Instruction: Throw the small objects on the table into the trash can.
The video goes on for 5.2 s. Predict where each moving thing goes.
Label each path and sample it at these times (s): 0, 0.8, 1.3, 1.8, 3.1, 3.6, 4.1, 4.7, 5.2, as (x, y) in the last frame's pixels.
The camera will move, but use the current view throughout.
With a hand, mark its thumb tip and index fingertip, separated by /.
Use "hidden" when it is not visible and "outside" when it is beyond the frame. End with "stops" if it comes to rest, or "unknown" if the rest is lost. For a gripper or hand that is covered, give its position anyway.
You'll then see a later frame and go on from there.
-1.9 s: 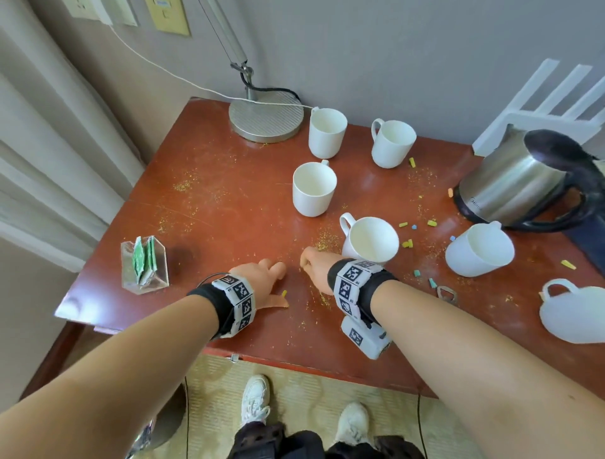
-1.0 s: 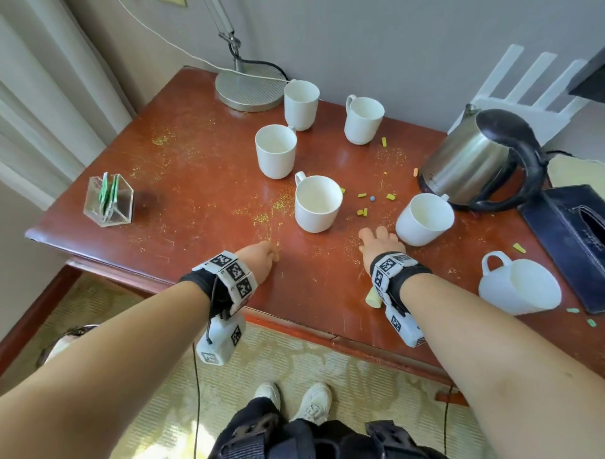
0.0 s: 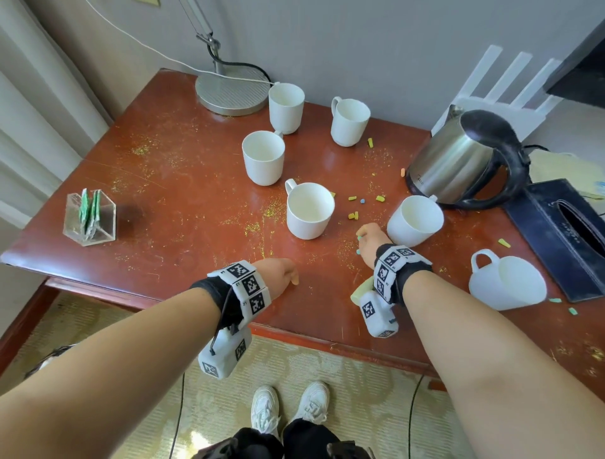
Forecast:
handful of small yellow and teal pieces: (354, 215) (354, 215) (354, 215) (354, 215) (354, 215) (354, 215) (354, 215) (333, 203) (350, 202)
left hand: (291, 270)/(289, 274) (332, 255)/(324, 250) (365, 221)/(349, 216) (352, 216)/(344, 210) (346, 158)/(334, 179) (346, 160)/(344, 166) (279, 202)/(291, 186) (296, 209)/(297, 210) (315, 204)/(313, 213)
right hand: (363, 238)/(359, 233) (357, 259)/(360, 262) (432, 163)/(445, 184) (413, 157)/(409, 155) (389, 139)/(405, 155) (431, 134)/(419, 151) (355, 187)/(359, 181) (325, 196)/(333, 196) (347, 197)/(346, 198)

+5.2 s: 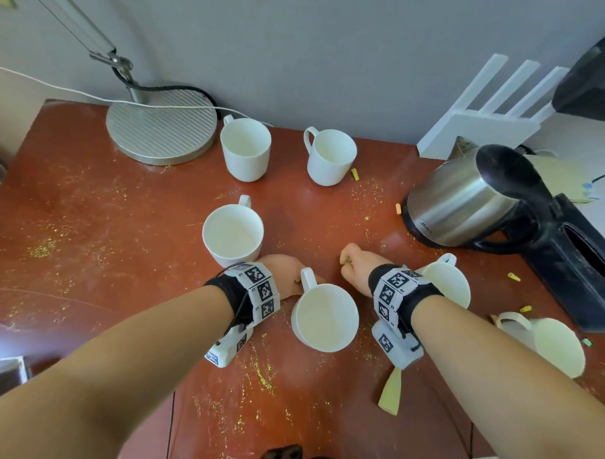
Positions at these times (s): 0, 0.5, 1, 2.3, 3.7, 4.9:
handful of small yellow and teal pieces: (347, 260) (351, 259) (347, 260) (351, 305) outside hidden
left hand: (311, 285)/(307, 289) (303, 282)/(304, 284) (279, 295)/(276, 284) (216, 343)/(217, 363) outside outside
right hand: (348, 264)/(345, 263) (363, 257)/(359, 248) (348, 266)/(348, 254) (338, 285)/(352, 312) outside outside

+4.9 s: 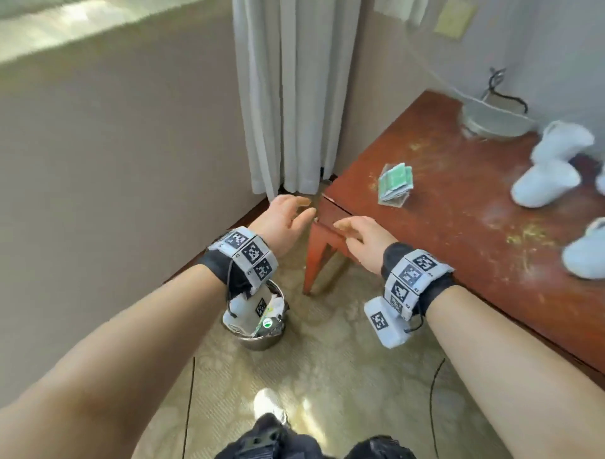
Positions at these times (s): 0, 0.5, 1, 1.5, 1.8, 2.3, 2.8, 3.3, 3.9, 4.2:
left hand: (313, 210)/(310, 202) outside outside outside outside outside outside outside outside outside
right hand: (352, 238)/(334, 226) outside outside outside outside outside outside outside outside outside

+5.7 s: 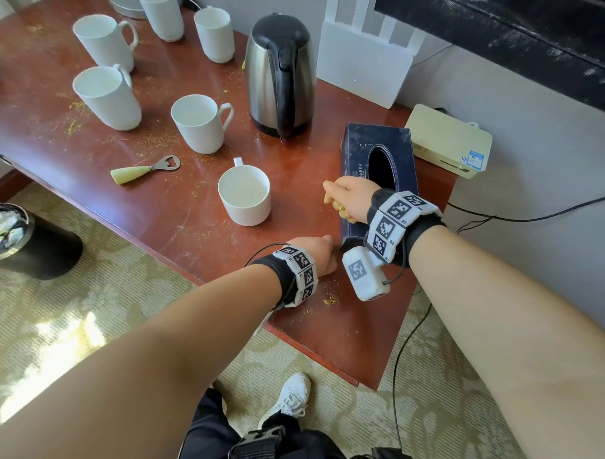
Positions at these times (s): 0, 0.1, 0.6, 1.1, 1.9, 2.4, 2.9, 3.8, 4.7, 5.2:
handful of small yellow pieces: (339, 208) (336, 206) (277, 170) hidden hidden hidden hidden hidden hidden hidden
left hand: (335, 252)/(323, 246) (325, 247)/(315, 247) (236, 216)/(237, 228) (33, 82)/(55, 98) outside/(142, 6) (165, 16)/(175, 35) (228, 63)/(241, 68) (230, 74)/(232, 80) unknown
right hand: (323, 183)/(327, 203) (321, 182)/(324, 203) (271, 150)/(257, 152) (136, 32)/(139, 54) (223, 41)/(244, 47) (237, 64)/(251, 67) outside/(241, 15) outside/(220, 5) (219, 8)/(219, 14) (217, 0)/(216, 6)

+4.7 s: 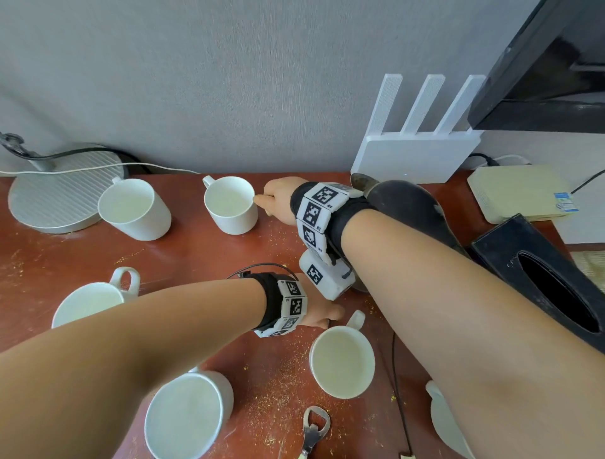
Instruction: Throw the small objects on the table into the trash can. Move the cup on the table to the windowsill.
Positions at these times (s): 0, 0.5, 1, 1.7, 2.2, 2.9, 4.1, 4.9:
right hand: (259, 193)/(275, 207) (263, 192)/(280, 206) (248, 185)/(228, 184) unknown

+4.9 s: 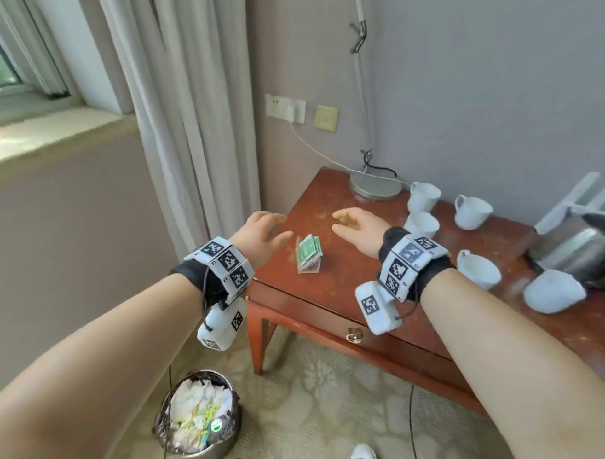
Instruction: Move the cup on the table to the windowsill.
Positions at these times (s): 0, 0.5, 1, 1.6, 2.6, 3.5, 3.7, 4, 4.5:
white mug: (421, 225) (421, 225) (423, 230) (419, 227) (281, 223) (21, 135) (4, 111) (6, 99) (25, 100)
white mug: (479, 271) (479, 271) (467, 261) (471, 250) (364, 233) (107, 116) (75, 85) (51, 71) (55, 82)
left hand: (290, 231)/(285, 217) (415, 230)/(410, 209) (426, 234)/(428, 211) (428, 235)/(428, 206) (296, 235)/(286, 182) (30, 133)/(7, 92) (16, 108)/outside (11, 97)/outside (30, 98)/(10, 74)
right hand: (331, 228)/(331, 218) (465, 259)/(467, 241) (468, 271)/(460, 244) (474, 260)/(465, 231) (356, 242)/(352, 194) (99, 123)/(104, 83) (69, 93)/(71, 54) (46, 78)/(50, 46) (53, 91)/(51, 64)

